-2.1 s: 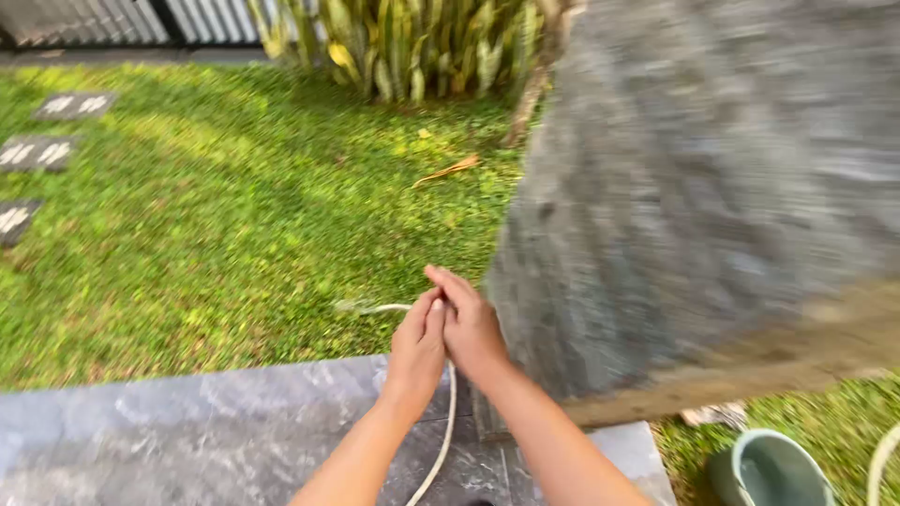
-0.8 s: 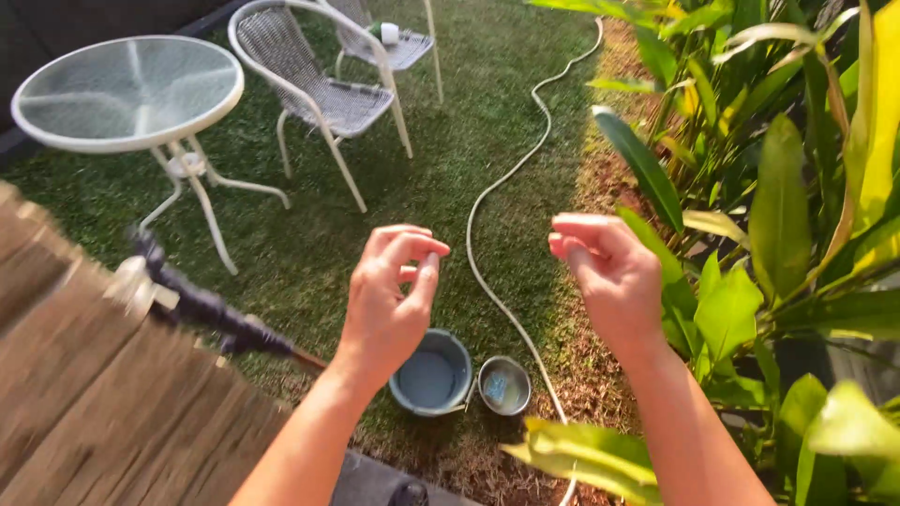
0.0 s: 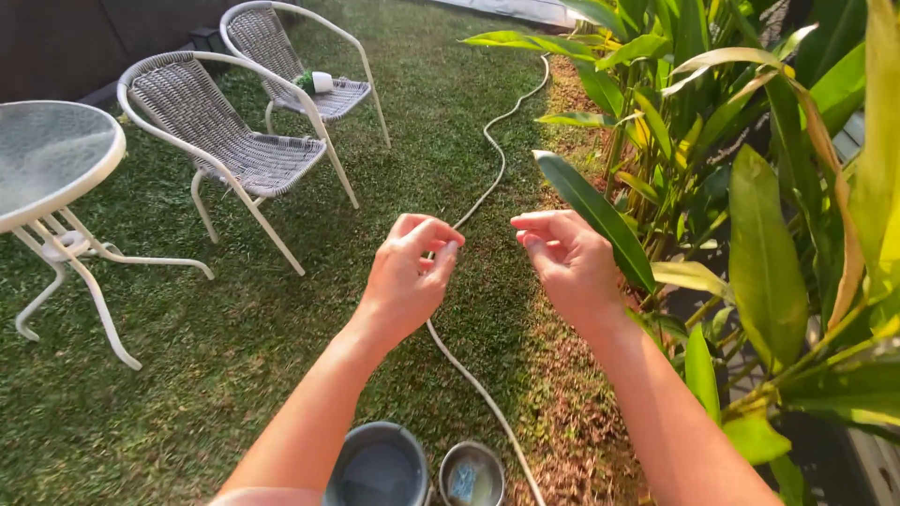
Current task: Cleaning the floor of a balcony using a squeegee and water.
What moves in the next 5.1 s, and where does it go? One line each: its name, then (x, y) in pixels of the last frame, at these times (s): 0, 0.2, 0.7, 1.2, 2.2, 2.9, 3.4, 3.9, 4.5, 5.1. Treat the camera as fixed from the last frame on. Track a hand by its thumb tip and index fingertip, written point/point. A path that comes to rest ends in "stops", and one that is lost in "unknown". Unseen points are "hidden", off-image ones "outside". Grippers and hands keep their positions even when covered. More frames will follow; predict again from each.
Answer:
left hand: (454, 251)/(457, 245) (467, 225)/(467, 223) (506, 151)/(504, 151) (453, 64)/(452, 66) outside outside outside outside outside outside
right hand: (527, 243)/(516, 228) (544, 226)/(534, 213) (558, 154)/(549, 142) (485, 78)/(479, 69) outside outside outside outside outside outside

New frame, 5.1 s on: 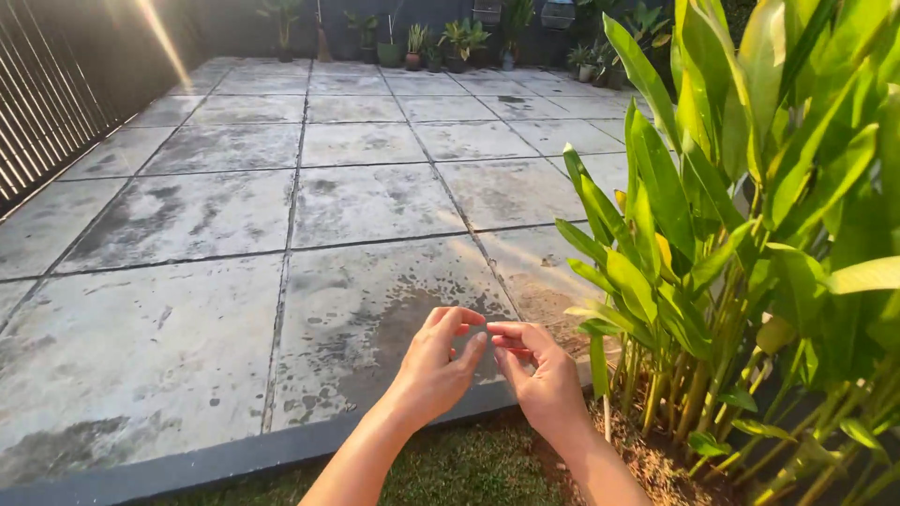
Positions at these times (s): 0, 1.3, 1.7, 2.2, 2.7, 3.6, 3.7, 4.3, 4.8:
metal tap handle: hidden hidden (847, 218) (847, 218) (847, 218) (844, 219) (843, 205) (779, 117) hidden
left hand: (486, 339)/(481, 325) (554, 123)/(555, 122) (598, 119)/(600, 118) (664, 133)/(666, 135) (758, 161)/(762, 163) (805, 199)/(810, 203) (801, 197)/(806, 200) (708, 147)/(720, 150) (559, 143)/(563, 147)
right hand: (500, 352)/(492, 331) (561, 128)/(561, 122) (606, 126)/(607, 122) (681, 149)/(685, 146) (786, 184)/(792, 183) (832, 236)/(837, 245) (830, 226)/(841, 234) (705, 156)/(726, 147) (550, 157)/(558, 152)

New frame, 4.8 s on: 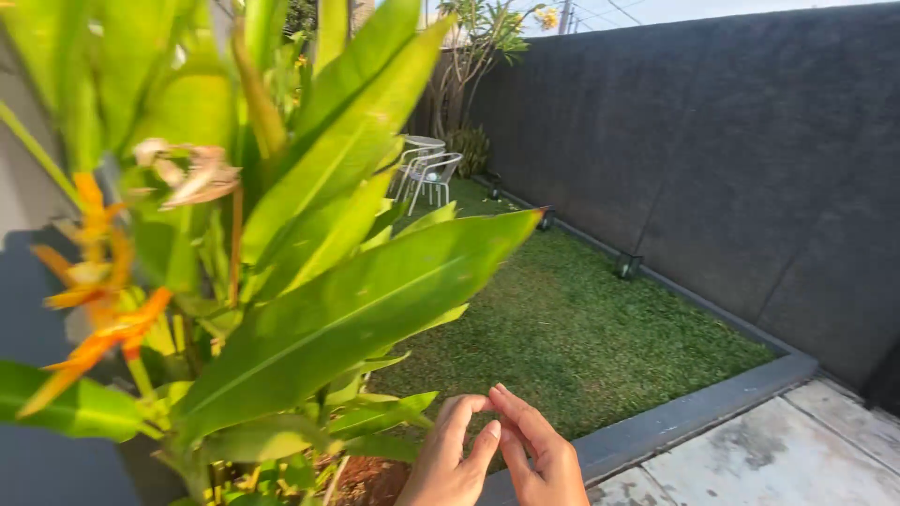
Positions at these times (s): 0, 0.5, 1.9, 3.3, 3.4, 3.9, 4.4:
left hand: (495, 423)/(486, 401) (519, 289)/(512, 277) (439, 157)/(433, 154) (404, 130)/(401, 129) (403, 128)/(401, 128) (394, 119)/(391, 117) (373, 114)/(370, 113)
right hand: (503, 434)/(494, 395) (535, 302)/(530, 282) (450, 159)/(447, 152) (413, 133)/(411, 129) (410, 133)/(409, 129) (396, 124)/(393, 120) (379, 120)/(377, 117)

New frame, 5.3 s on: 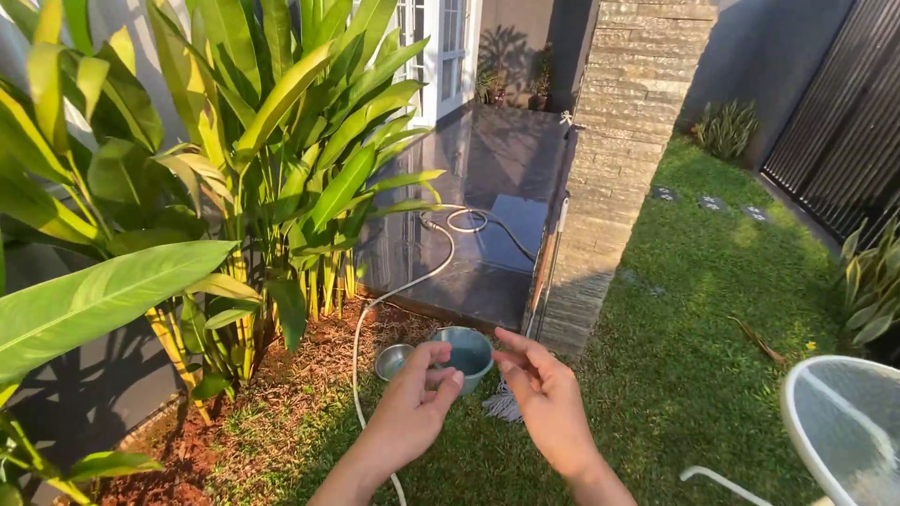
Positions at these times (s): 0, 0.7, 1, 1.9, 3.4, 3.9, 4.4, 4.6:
white garden hose: (436, 271) (436, 271) (436, 271) (436, 271) (466, 267) (446, 249) (417, 214) (413, 234)
left hand: (459, 377)/(451, 350) (479, 220)/(475, 215) (487, 186)/(483, 181) (475, 197)/(473, 199) (462, 235)/(461, 238) (448, 171)/(449, 177) (440, 150)/(436, 152) (426, 153)/(422, 154)
right hand: (505, 364)/(500, 332) (501, 221)/(498, 211) (506, 186)/(503, 179) (477, 203)/(474, 202) (460, 217)/(465, 216) (461, 177)/(456, 175) (446, 164)/(452, 149) (423, 163)/(420, 159)

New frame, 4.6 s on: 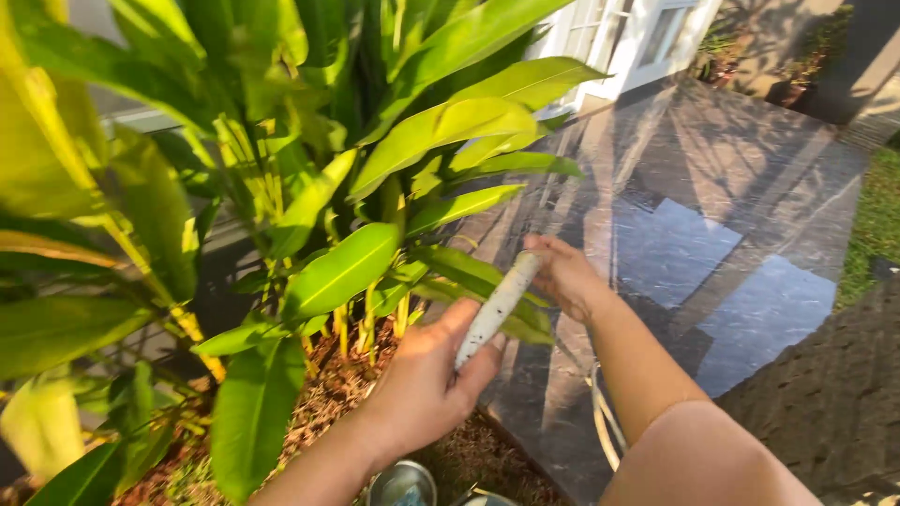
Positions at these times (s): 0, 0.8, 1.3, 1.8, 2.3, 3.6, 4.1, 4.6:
white garden hose: (502, 299) (509, 300) (426, 296) (494, 390) (529, 420) (502, 381) (505, 331) (320, 301)
left hand: (499, 345)/(490, 333) outside outside (479, 474)/(456, 462) (550, 455)/(538, 454) (538, 376)/(536, 389) (558, 336)/(543, 338) (158, 422)/(176, 381)
right hand: (531, 254)/(534, 235) (412, 219)/(435, 223) (379, 293)/(384, 280) (542, 409)/(541, 400) (538, 402)/(534, 398) (578, 409)/(583, 398) (534, 415)/(539, 382) (305, 412)/(328, 348)

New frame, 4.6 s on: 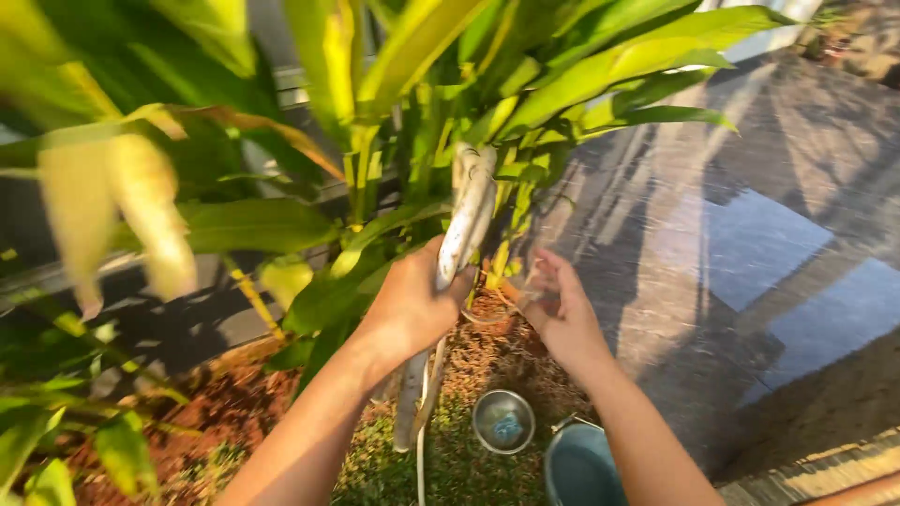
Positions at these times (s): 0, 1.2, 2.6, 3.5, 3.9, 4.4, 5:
white garden hose: (458, 239) outside hidden hidden hidden hidden hidden
long squeegee with grey grip: hidden hidden outside outside (892, 400) (822, 228) (755, 183)
left hand: (470, 268)/(465, 248) outside outside outside outside (864, 231)/(864, 209) (791, 160)/(790, 146)
right hand: (519, 297)/(536, 250) outside outside outside outside outside (811, 129)/(813, 123)

